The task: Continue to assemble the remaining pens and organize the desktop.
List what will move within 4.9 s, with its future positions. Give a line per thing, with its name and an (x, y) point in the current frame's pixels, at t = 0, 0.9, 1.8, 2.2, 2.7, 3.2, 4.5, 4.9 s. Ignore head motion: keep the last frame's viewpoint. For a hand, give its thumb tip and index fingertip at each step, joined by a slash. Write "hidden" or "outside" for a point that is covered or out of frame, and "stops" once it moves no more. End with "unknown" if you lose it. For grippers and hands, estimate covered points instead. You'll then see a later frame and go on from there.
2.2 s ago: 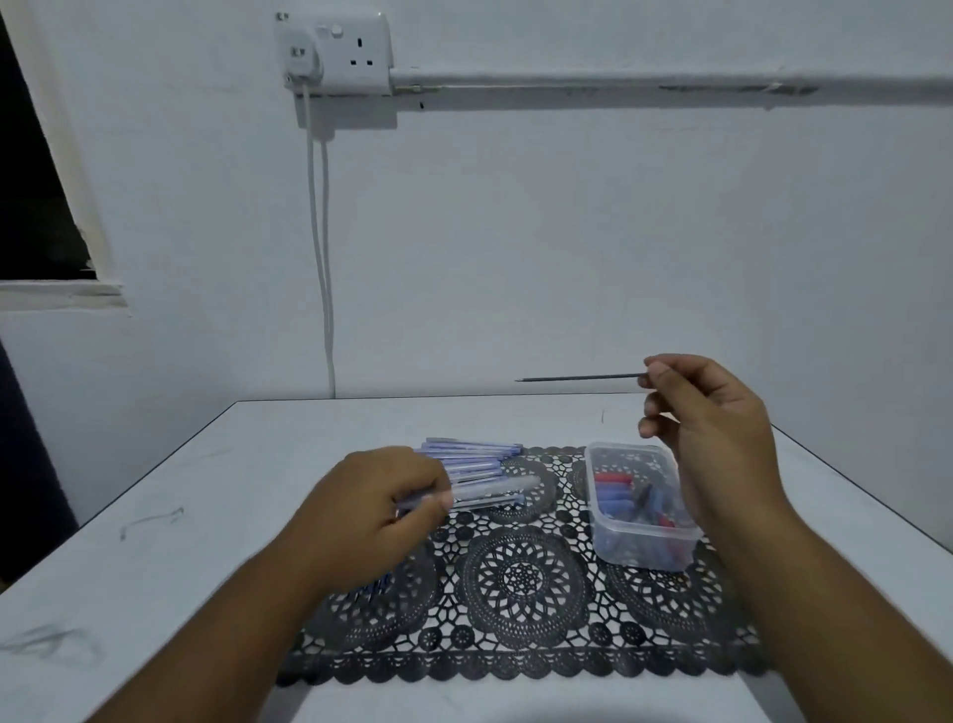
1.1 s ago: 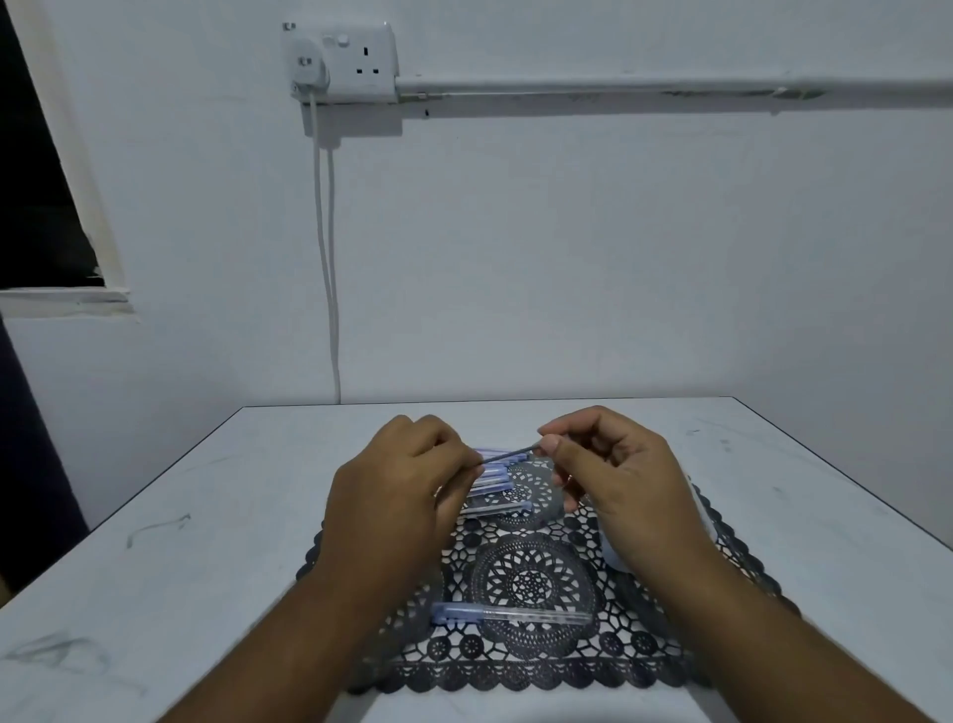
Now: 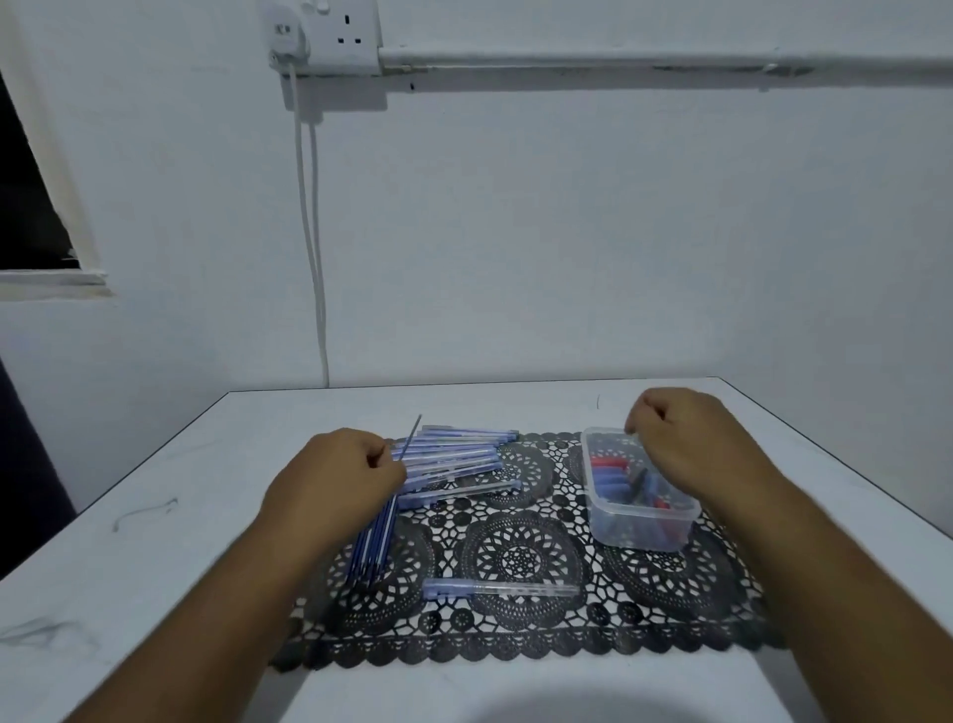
clear pen barrel with blue grip: (500, 589) (500, 589) (399, 425) (431, 448) (440, 452) (442, 461) (397, 413) (398, 416)
thin dark ink refill: (401, 455) hidden (530, 404) (568, 387) (579, 384) (568, 391) (510, 424) (515, 430)
left hand: (387, 468)/(365, 490) (363, 472)/(355, 498) (393, 439)/(390, 446) (422, 460)/(422, 464) (427, 463)/(426, 466) (436, 470)/(436, 470) (379, 422)/(385, 421) (383, 424)/(388, 425)
right hand: (643, 413)/(633, 440) (595, 501)/(603, 446) (525, 403)/(521, 418) (554, 394)/(541, 402) (561, 394)/(561, 395) (542, 398)/(543, 405) (523, 426)/(493, 448) (528, 432)/(503, 455)

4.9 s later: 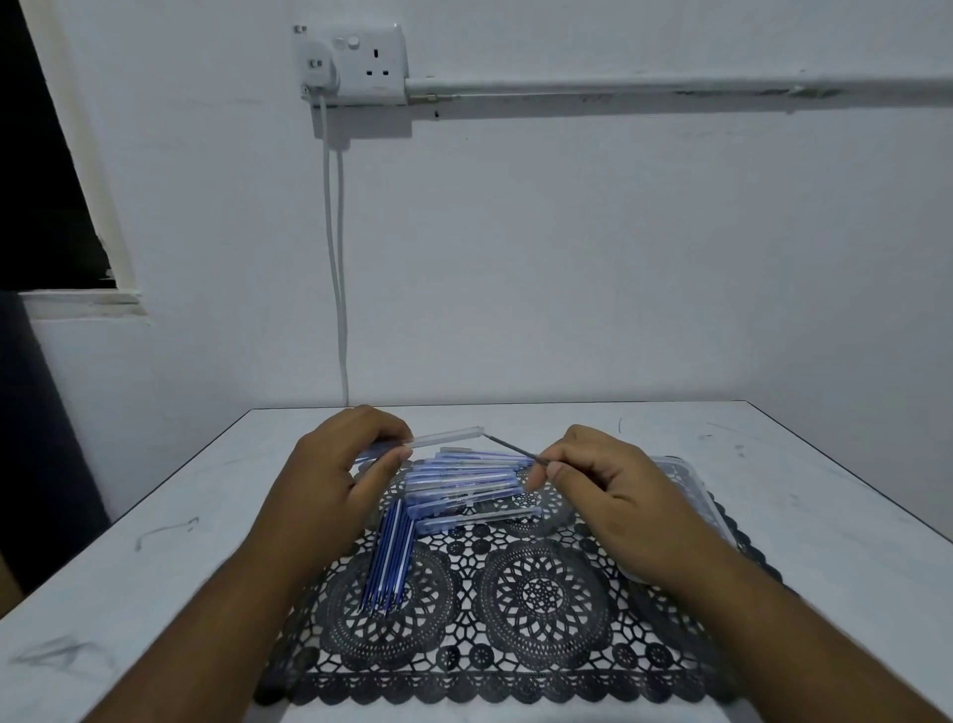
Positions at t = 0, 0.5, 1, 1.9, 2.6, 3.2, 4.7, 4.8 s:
clear pen barrel with blue grip: (420, 441) (424, 448) (468, 503) (471, 469) (471, 476) (476, 471) (481, 480) (480, 481)
left hand: (404, 450)/(409, 451) (402, 455)/(410, 451) (463, 505)/(465, 508) (447, 479)/(455, 483) (447, 482)/(453, 489) (451, 480)/(457, 485) (464, 481)/(458, 484) (459, 486)/(453, 493)
right hand: (551, 460)/(526, 484) (553, 467)/(533, 492) (537, 493)/(514, 484) (548, 450)/(558, 442) (539, 471)/(536, 471) (531, 475)/(531, 469) (541, 475)/(561, 507) (544, 464)/(571, 516)

